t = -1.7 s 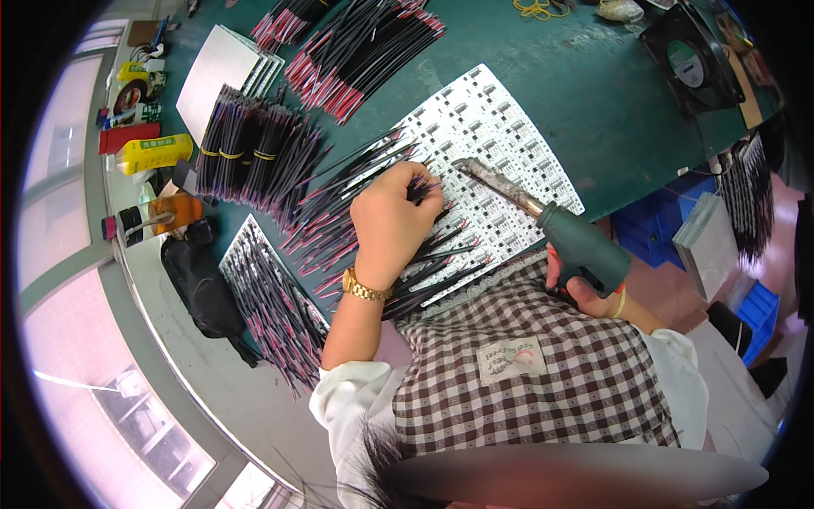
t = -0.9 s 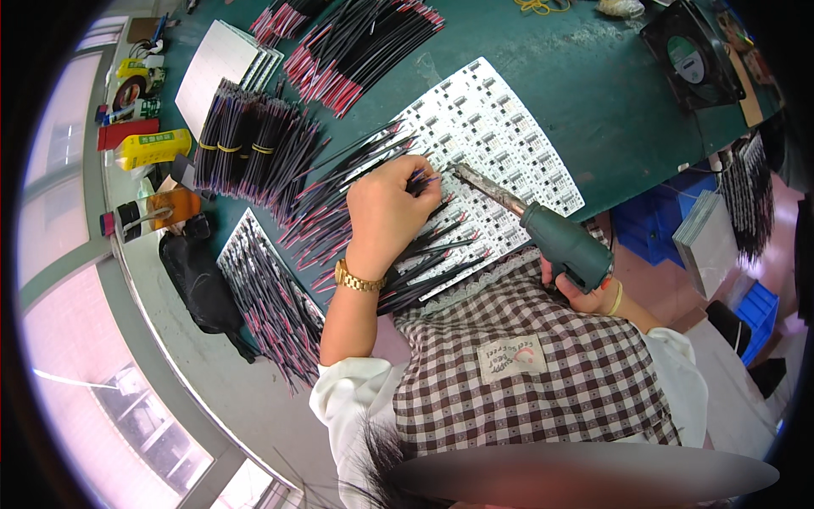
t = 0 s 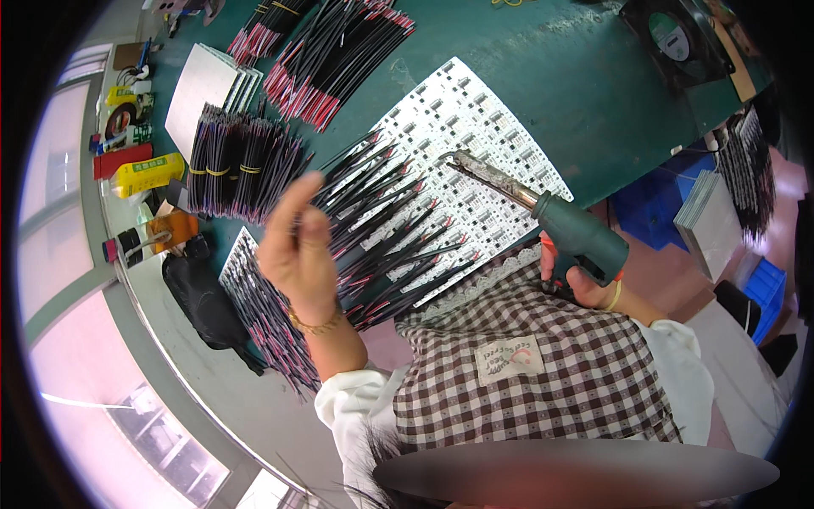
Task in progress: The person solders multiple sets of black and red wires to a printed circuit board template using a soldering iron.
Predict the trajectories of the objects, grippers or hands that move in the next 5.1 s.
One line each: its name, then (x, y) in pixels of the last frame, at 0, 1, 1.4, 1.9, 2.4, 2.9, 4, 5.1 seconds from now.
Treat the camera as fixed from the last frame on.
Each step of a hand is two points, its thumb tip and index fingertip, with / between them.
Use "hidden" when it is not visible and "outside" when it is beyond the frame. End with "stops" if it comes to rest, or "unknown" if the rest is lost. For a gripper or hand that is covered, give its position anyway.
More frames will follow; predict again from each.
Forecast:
green soldering gun: (566, 227) (571, 221) (562, 246) (552, 245) (580, 237) (560, 245) (584, 242) (570, 251)
bunch of black wires with purple tips: hidden (425, 222) (428, 229) (435, 233) (437, 226) (436, 227) (416, 245) hidden
left hand: (326, 202)/(316, 171) (417, 221)/(430, 196) (420, 223)/(433, 196) (421, 225)/(436, 195) (423, 226)/(436, 195) (422, 218)/(438, 198) (424, 239)/(413, 228) unknown
right hand: (567, 281)/(541, 232) (561, 276)/(545, 229) (558, 287)/(548, 262) (557, 287)/(545, 266) (577, 288)/(556, 255) (566, 295)/(555, 277) (593, 295)/(557, 249) (577, 296)/(566, 278)

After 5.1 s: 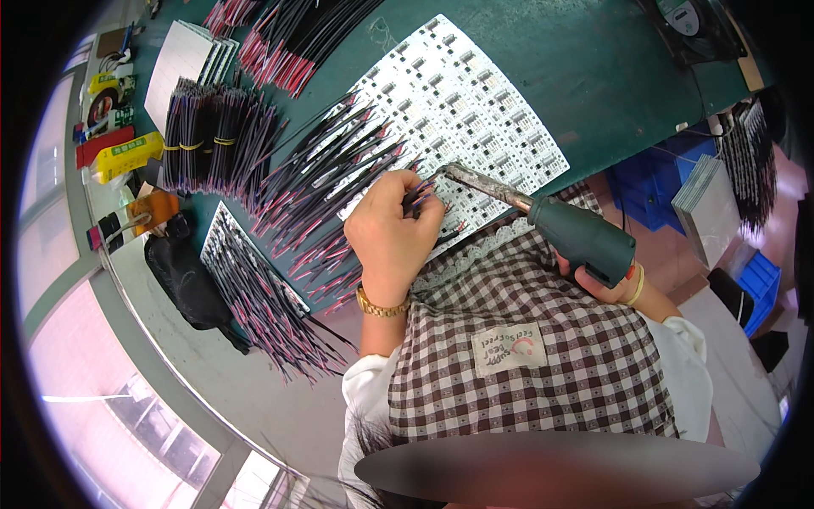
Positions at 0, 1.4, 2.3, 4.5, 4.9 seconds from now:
green soldering gun: (562, 225) (571, 230) (591, 228) (571, 243) (612, 235)
bunch of black wires with purple tips: hidden (409, 199) (419, 223) (423, 210) (428, 207)
right hand: (569, 275)/(558, 254) (577, 286)/(568, 265) (581, 282)/(571, 250) (581, 298)/(573, 270) (603, 286)/(590, 265)

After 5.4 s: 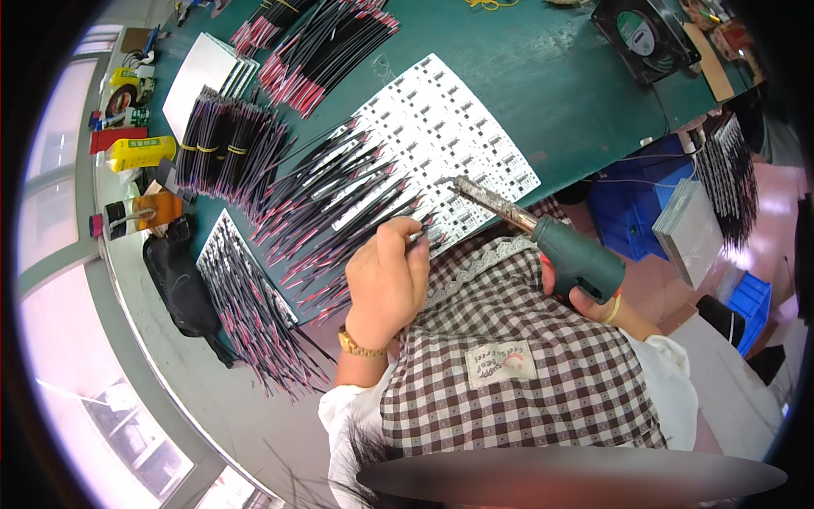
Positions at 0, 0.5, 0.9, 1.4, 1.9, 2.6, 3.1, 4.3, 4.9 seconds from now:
green soldering gun: (562, 244) (575, 259) (571, 275) (568, 273) (586, 266) (572, 275) (584, 270) (598, 219) (555, 122)
bunch of black wires with purple tips: (411, 241) (433, 257) (436, 258) (437, 258) (436, 257) (434, 255) (436, 261) (439, 271) hidden
left hand: (423, 245)/(419, 232) (441, 242)/(434, 244) (440, 243)/(434, 245) (441, 245)/(434, 243) (442, 244)/(435, 242) (443, 248)/(438, 246) (441, 252)/(440, 247) (441, 245)/(445, 240) (164, 223)/(168, 213)
right hand: (560, 297)/(546, 273) (575, 310)/(558, 282) (572, 316)/(561, 304) (573, 321)/(560, 291) (586, 315)/(562, 284) (577, 329)/(563, 277) (585, 319)/(564, 294) (598, 271)/(560, 224) (554, 149)/(514, 124)

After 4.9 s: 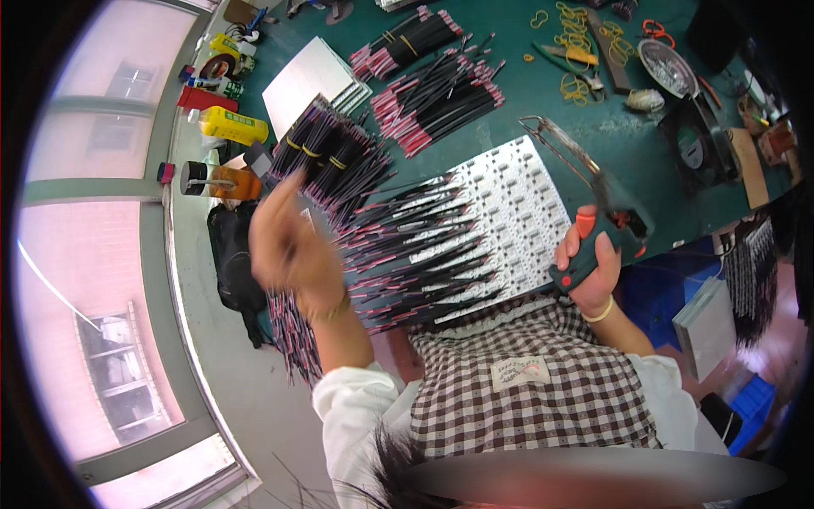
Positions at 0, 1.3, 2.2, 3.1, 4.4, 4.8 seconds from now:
green soldering gun: (610, 214) (623, 222) (624, 219) (625, 199) (609, 238) (598, 247)
bunch of black wires with red and white tips: hidden hidden (431, 47) (385, 137) (443, 208) (447, 206)
left hand: (302, 191)/(306, 184) outside (434, 59)/(416, 50) (367, 109)/(364, 101) (474, 204)/(487, 181) (471, 206)/(489, 180)
right hand: (606, 234)/(581, 209) (619, 251)/(597, 221) (619, 246)/(598, 219) (628, 234)/(605, 209) (590, 297)/(583, 249) (577, 309)/(574, 287)

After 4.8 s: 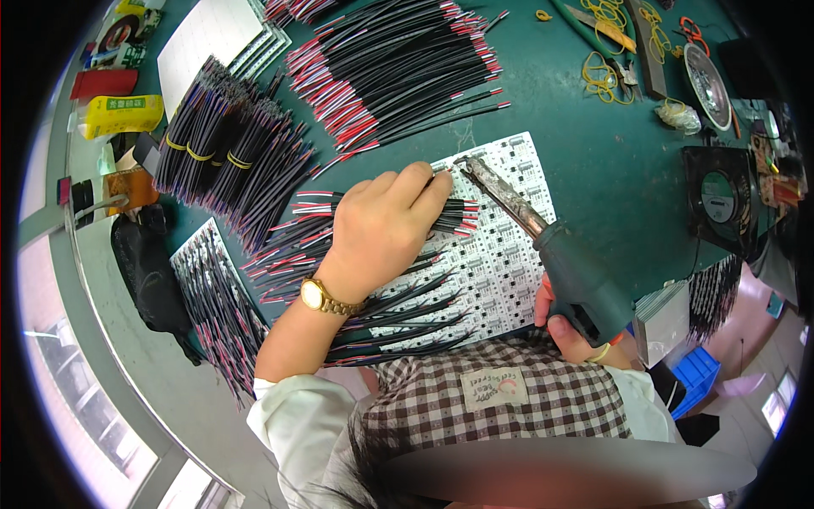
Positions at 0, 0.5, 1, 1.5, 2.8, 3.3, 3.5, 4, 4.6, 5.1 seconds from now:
green soldering gun: (566, 261) (556, 261) (591, 272) (569, 263) (563, 264) (568, 267) (564, 267) (571, 270) (562, 261) (582, 260)
bunch of black wires with red and white tips: (385, 211) (382, 212) (387, 211) (383, 199) (386, 195) stops
left hand: (415, 208)/(443, 179) (427, 202)/(443, 178) (429, 202)/(444, 178) (413, 196)/(443, 177) (418, 194)/(443, 181) (406, 194)/(448, 181) (408, 191)/(449, 180) (406, 193)/(449, 182) (417, 194)/(449, 181) (415, 193)/(450, 180)
right hand: (540, 327)/(537, 305) (538, 324)/(533, 314) (558, 332)/(546, 285) (544, 328)/(537, 320) (550, 333)/(536, 299) (545, 332)/(538, 325) (549, 337)/(535, 300) (550, 331)/(540, 323) (543, 324)/(529, 311) (558, 324)/(552, 280)

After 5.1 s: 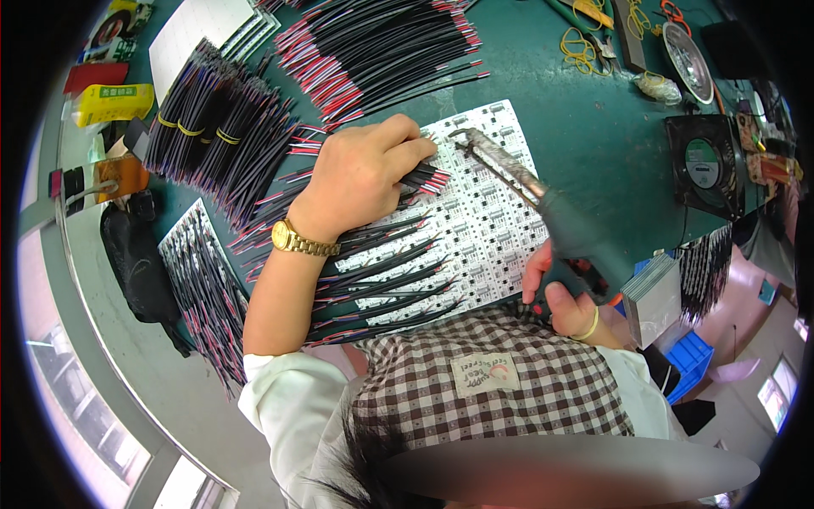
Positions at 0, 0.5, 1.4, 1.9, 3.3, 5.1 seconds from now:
green soldering gun: (566, 227) (578, 217) (586, 210) (585, 234) (572, 252) (579, 252)
bunch of black wires with red and white tips: (368, 162) (368, 160) (371, 185) (371, 191) (379, 203) (375, 205)
left hand: (395, 164)/(429, 149) (392, 166)/(430, 146) (412, 183)/(439, 159) (406, 178)/(415, 141) (414, 200)/(446, 171) (415, 197)/(439, 172)
right hand: (545, 292)/(536, 249) (565, 279)/(544, 226) (566, 263)/(550, 217) (563, 296)/(545, 240) (542, 310)/(536, 265) (552, 306)/(546, 254)

